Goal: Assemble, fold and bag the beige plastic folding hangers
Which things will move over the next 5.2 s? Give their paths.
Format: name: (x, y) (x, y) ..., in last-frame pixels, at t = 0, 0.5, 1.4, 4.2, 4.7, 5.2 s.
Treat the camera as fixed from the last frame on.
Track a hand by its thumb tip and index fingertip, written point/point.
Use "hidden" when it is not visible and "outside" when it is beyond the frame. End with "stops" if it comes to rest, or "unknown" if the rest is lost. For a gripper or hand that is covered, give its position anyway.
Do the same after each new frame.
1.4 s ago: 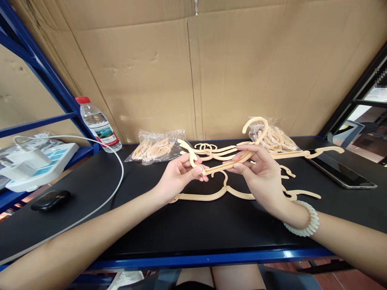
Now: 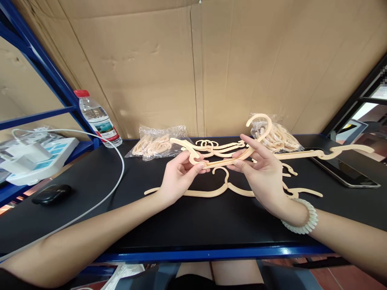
beige plastic folding hanger: (256, 147) (250, 146) (219, 164) (219, 184) stops
beige hanger end piece: (189, 149) (187, 144) (149, 160) (162, 196) stops
left hand: (208, 164)/(203, 161) (207, 161)/(202, 154) (169, 164)/(158, 162) (177, 164)/(180, 162) (182, 154)/(189, 150) (196, 155)/(203, 152)
right hand: (233, 160)/(240, 136) (229, 158)/(239, 133) (261, 175)/(255, 172) unknown

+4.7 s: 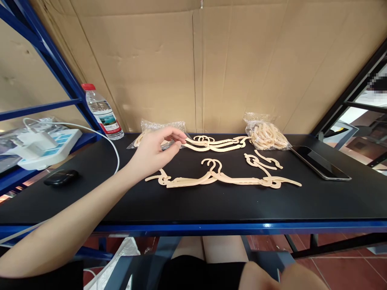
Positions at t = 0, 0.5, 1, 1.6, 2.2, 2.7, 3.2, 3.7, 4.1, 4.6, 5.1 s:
beige hanger end piece: (254, 162) (254, 162) (254, 162) (254, 162) (246, 153) (242, 156) (243, 140) (209, 147) (189, 140) (169, 131) (167, 132)
left hand: (180, 143)/(187, 141) (192, 146)/(199, 144) (189, 157)/(195, 156) (190, 160)/(195, 159) (190, 165)/(197, 163) (193, 165)/(199, 164) (199, 162)/(203, 163) (214, 173)/(217, 161) (198, 150)/(193, 158) (183, 137)/(181, 144) (182, 139)/(180, 144)

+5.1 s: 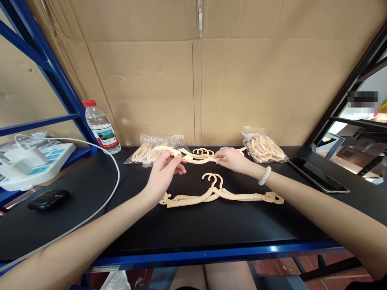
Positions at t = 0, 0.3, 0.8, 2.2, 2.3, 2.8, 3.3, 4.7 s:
beige plastic folding hanger: (210, 160) (213, 156) (230, 151) (241, 153) stops
beige hanger end piece: (171, 151) (171, 150) (183, 159) (187, 156) (186, 155) (185, 155) (187, 156) (181, 156)
left hand: (184, 155)/(182, 160) (183, 155)/(181, 161) (194, 163)/(190, 169) (198, 165)/(190, 172) (197, 165)/(190, 171) (199, 170)/(191, 169) (198, 171)/(191, 171) (198, 169)/(186, 169)
right hand: (218, 161)/(215, 162) (224, 155)/(220, 158) (235, 158)/(234, 156) (236, 156)/(239, 166) stops

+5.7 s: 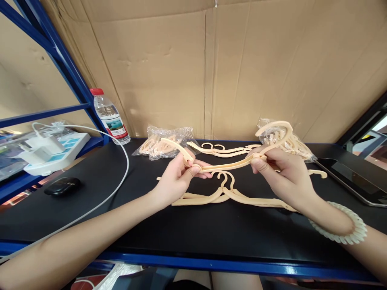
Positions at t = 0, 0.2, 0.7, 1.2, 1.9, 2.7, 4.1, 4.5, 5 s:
beige plastic folding hanger: (257, 155) (257, 157) (255, 161) (259, 155) (261, 156) (262, 159) (261, 160) (263, 160) (265, 159)
left hand: (207, 166)/(192, 167) (207, 171)/(191, 169) (209, 174)/(191, 172) (210, 172)/(188, 171) (206, 169)/(186, 169) (196, 162)/(181, 165) (195, 170)/(186, 168) (195, 172)/(184, 169) (201, 166)/(184, 168)
right hand: (252, 158)/(257, 173) (252, 160)/(258, 174) (251, 164)/(254, 176) (253, 158)/(260, 174) (256, 159)/(260, 172) (259, 160)/(260, 173) (256, 164)/(258, 174) (257, 163)/(259, 174) (261, 162)/(261, 171)

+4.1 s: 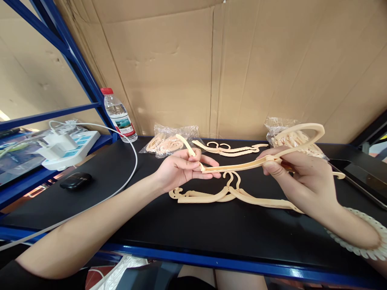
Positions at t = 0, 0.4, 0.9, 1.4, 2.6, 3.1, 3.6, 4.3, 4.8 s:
beige plastic folding hanger: (270, 159) (272, 158) (275, 157) (267, 153) (288, 163) (298, 166) (299, 167) (300, 172) (302, 174)
beige hanger end piece: (190, 150) (190, 150) (188, 146) (187, 149) (199, 164) (196, 158) (204, 161) (207, 166) (208, 166)
left hand: (202, 167)/(193, 165) (202, 169)/(191, 166) (208, 164)/(191, 165) (213, 161)/(194, 166) (225, 176)/(209, 180) (221, 173)/(207, 174) (224, 180)/(216, 178) (224, 187)/(213, 184) (228, 188)/(214, 185)
right hand: (265, 162)/(267, 173) (266, 162)/(268, 173) (270, 160)/(270, 170) (260, 155)/(263, 166) (230, 183)/(227, 175) (234, 181)/(230, 174) (234, 187)/(230, 178) (229, 198)/(224, 191) (228, 199)/(223, 192)

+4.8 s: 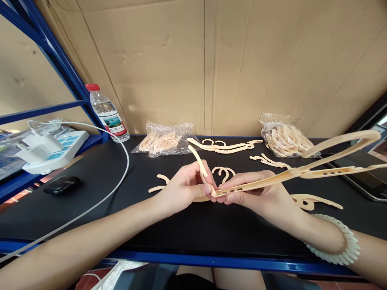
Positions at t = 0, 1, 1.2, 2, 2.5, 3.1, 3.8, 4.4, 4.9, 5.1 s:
beige plastic folding hanger: (296, 172) (299, 161) (303, 162) (289, 162) (289, 161) (291, 150) (245, 144) (239, 143) (233, 181) (233, 180)
beige hanger end piece: (201, 165) (198, 163) (199, 164) (201, 166) (196, 168) (194, 162) (162, 142) (163, 138) (169, 171) (172, 175)
left hand: (222, 188)/(208, 185) (218, 183)/(208, 181) (218, 186)/(209, 183) (220, 184)/(210, 185) (215, 181)/(210, 181) (222, 175)/(207, 172) (191, 146)/(179, 152) (181, 142)/(180, 140) (174, 165)/(169, 163) (172, 170)/(169, 169)
right hand: (223, 199)/(218, 192) (229, 191)/(227, 183) (229, 190)/(227, 184) (224, 192)/(223, 185) (223, 186)/(223, 180) (229, 174)/(226, 169) (283, 124)/(283, 129) (264, 156)/(267, 165) (265, 185)/(268, 190) (269, 188)/(268, 194)

